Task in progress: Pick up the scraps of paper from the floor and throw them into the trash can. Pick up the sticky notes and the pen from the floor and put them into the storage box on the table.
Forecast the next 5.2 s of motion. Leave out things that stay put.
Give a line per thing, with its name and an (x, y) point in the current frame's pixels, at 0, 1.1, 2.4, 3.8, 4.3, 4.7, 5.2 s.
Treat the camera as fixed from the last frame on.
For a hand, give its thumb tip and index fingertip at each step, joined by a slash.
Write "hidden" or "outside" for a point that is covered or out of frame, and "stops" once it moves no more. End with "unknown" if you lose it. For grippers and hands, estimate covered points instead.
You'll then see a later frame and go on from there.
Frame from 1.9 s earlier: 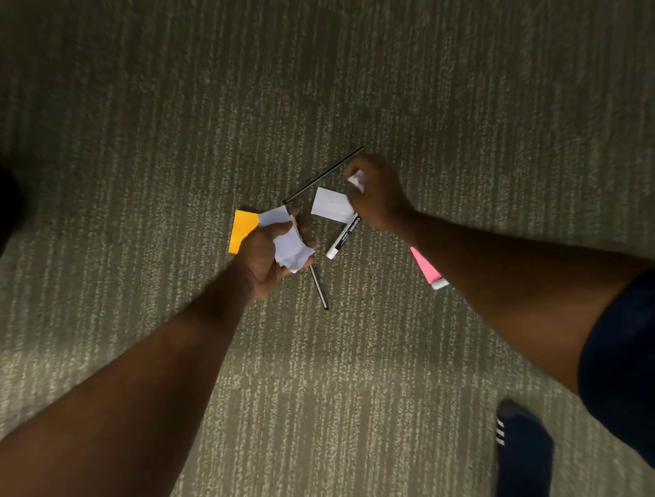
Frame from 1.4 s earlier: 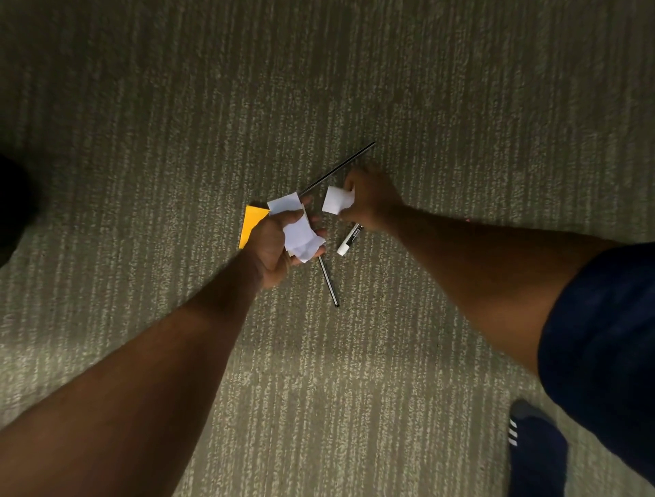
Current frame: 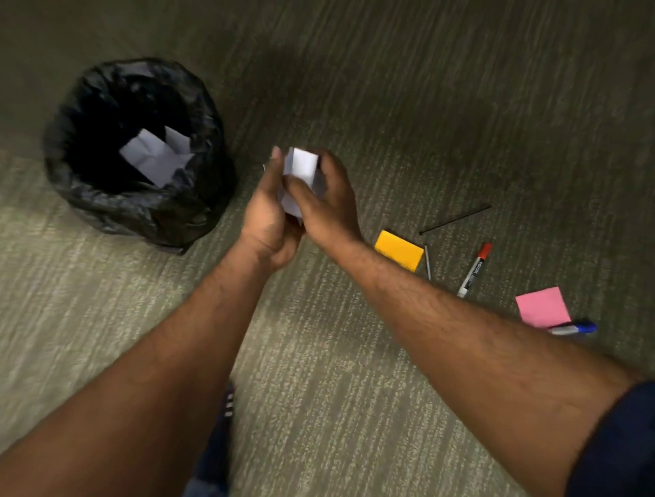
bunch of white paper scraps: (297, 190) (139, 159) hidden hidden hidden hidden hidden
blue-capped white marker: (569, 330) (569, 330) (569, 330) (560, 317) (525, 296) (511, 287) (509, 284)
pink sticky note pad: (543, 308) (543, 308) (543, 308) (543, 308) (543, 308) (532, 308) (542, 294)
left hand: (283, 156)/(312, 165) (85, 104)/(123, 112) (442, 287)/(444, 285) (574, 311)/(571, 317) (520, 285)/(534, 288) (512, 274)/(525, 277) (509, 265)/(523, 277)
right hand: (289, 181)/(299, 158) (216, 133)/(220, 122) (504, 319)/(502, 315) (534, 323)/(553, 336) (543, 317)/(574, 305) (526, 319)/(555, 309) (550, 301)/(550, 291)

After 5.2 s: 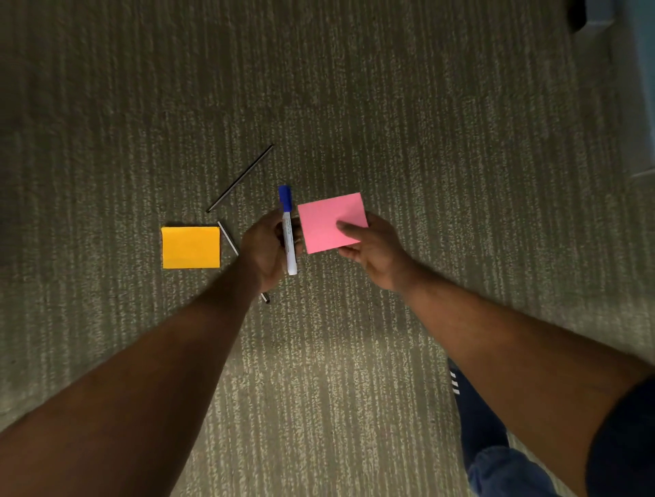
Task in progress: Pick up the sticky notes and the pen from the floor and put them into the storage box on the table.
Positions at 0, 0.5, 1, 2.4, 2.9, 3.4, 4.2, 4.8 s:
blue-capped white marker: (288, 230) (224, 220) (126, 241) (102, 254) (107, 250) (131, 260) (128, 252) outside
pink sticky note pad: (333, 222) (255, 245) (179, 260) (155, 275) (172, 266) (181, 275) (183, 271) (109, 275)
orange sticky note pad: (191, 247) (191, 247) (191, 247) (163, 265) (154, 268) (169, 278) (169, 272) outside
black and silver striped pencil: (237, 252) (237, 252) (237, 252) (237, 252) (237, 252) (238, 264) (247, 269) (194, 306)
left hand: (283, 208)/(299, 215) (247, 243)/(245, 233) (158, 260)/(157, 247) (122, 256)/(142, 254) (147, 269)/(149, 256) (164, 277)/(164, 266) (167, 269)/(163, 259) outside
right hand: (337, 227)/(338, 215) (258, 237)/(265, 239) (222, 254)/(220, 251) (163, 275)/(170, 259) (195, 263)/(222, 290) (221, 252)/(237, 248) (225, 242)/(223, 254) (29, 192)/(121, 244)

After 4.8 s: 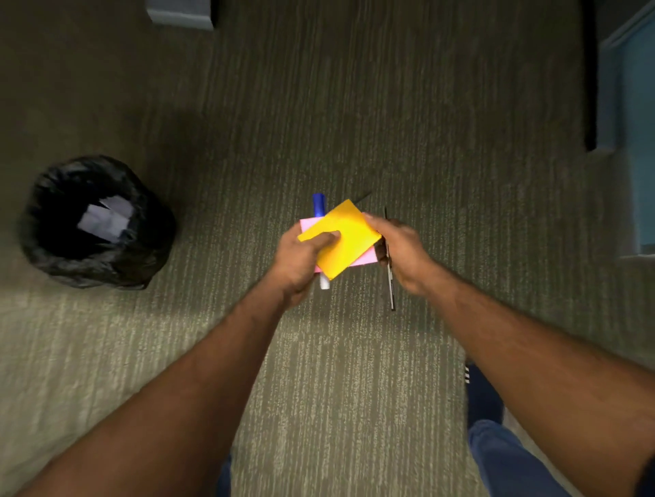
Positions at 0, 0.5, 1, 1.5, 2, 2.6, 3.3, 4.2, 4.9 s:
blue-capped white marker: (319, 209) outside hidden hidden hidden hidden hidden hidden hidden
pink sticky note pad: (343, 246) (432, 41) hidden hidden hidden hidden hidden hidden hidden
left hand: (337, 238)/(332, 226) outside unknown
right hand: (359, 214)/(360, 235) outside unknown

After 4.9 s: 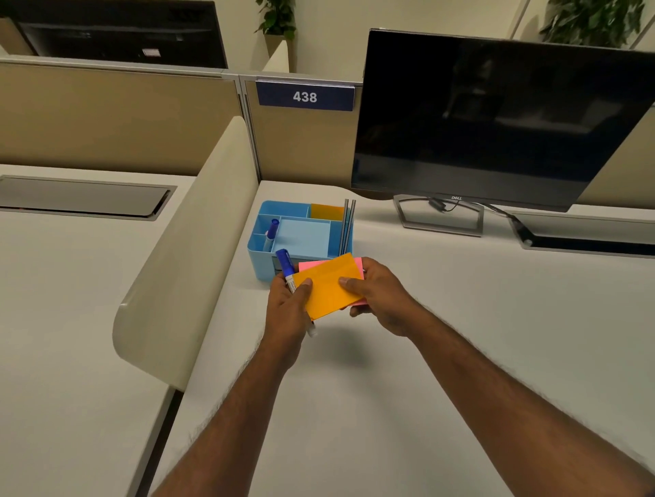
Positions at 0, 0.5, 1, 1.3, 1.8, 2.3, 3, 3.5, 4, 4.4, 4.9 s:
blue-capped white marker: (293, 286) (298, 292) (295, 291) (294, 289) (292, 292) (292, 282) (275, 197) (263, 235) (256, 238) stops
pink sticky note pad: (333, 279) (323, 170) hidden hidden hidden hidden hidden hidden hidden hidden hidden
orange sticky note pad: (330, 286) (333, 179) (325, 188) (324, 193) (329, 201) (325, 213) stops
left hand: (307, 275)/(289, 269) (297, 267)/(302, 266) (295, 266)/(300, 265) (294, 264)/(301, 264) (293, 267)/(298, 266) (287, 271)/(296, 262) (241, 263)/(240, 262) (239, 251)/(245, 256) (260, 264)/(258, 265) (321, 347)/(307, 328) outside
right hand: (340, 276)/(346, 263) (338, 168)/(340, 160) (325, 179)/(325, 173) (322, 179)/(321, 169) (328, 191)/(325, 185) (313, 197)/(312, 195) (276, 169)/(282, 166) (268, 227)/(265, 213) (310, 243)/(312, 231) (367, 345)/(370, 327) outside

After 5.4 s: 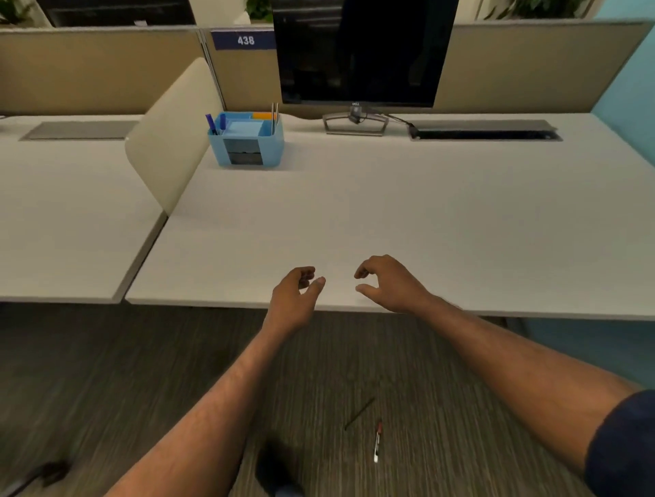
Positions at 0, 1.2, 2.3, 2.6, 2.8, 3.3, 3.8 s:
black and silver striped pencil: (359, 413) (359, 413) (359, 413) (359, 413) (363, 414) (362, 412) (387, 431)
red-capped marker: (378, 442) (378, 442) (378, 442) (378, 442) (377, 444) (378, 440) (393, 437)
left hand: (323, 276)/(313, 266) (370, 411)/(362, 396) (353, 437)/(350, 423) (357, 429)/(354, 420) (362, 420)/(359, 416) (359, 415)/(356, 413) (386, 430)/(387, 432)
right hand: (357, 285)/(357, 277) (410, 423)/(419, 409) (381, 460)/(385, 455) (379, 445)/(383, 442) (374, 440)/(382, 433) (376, 435)/(380, 432) (389, 420)/(389, 426)

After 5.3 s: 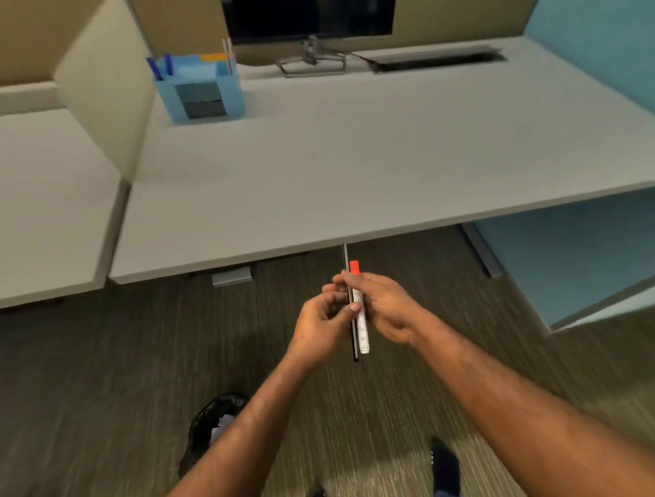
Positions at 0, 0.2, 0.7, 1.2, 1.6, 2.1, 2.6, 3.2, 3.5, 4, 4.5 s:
black and silver striped pencil: (351, 302) (308, 274) (270, 177) (247, 129) (229, 101) (216, 71) (210, 61) (221, 41) (219, 55) (207, 33) (207, 33)
red-capped marker: (360, 307) (319, 280) (280, 183) (257, 135) (238, 106) (221, 72) (219, 75) (224, 98) (219, 95) (201, 78) (154, 30)
left hand: (356, 307)/(361, 300) (316, 277)/(323, 270) (272, 186)/(277, 193) (229, 154)/(232, 156) (224, 128)/(226, 131) (221, 83)/(227, 89) (221, 84)/(224, 87) (224, 111)/(227, 113) (220, 107)/(223, 110) (202, 89)/(206, 95) (159, 90)/(149, 90)
right hand: (343, 276)/(333, 281) (299, 241)/(292, 245) (261, 155)/(255, 162) (239, 111)/(234, 116) (220, 79)/(216, 86) (207, 52)/(206, 55) (204, 40)/(204, 47) (214, 27)/(220, 32) (219, 49)/(230, 43) (187, 64)/(190, 56) (142, 14)/(147, 0)

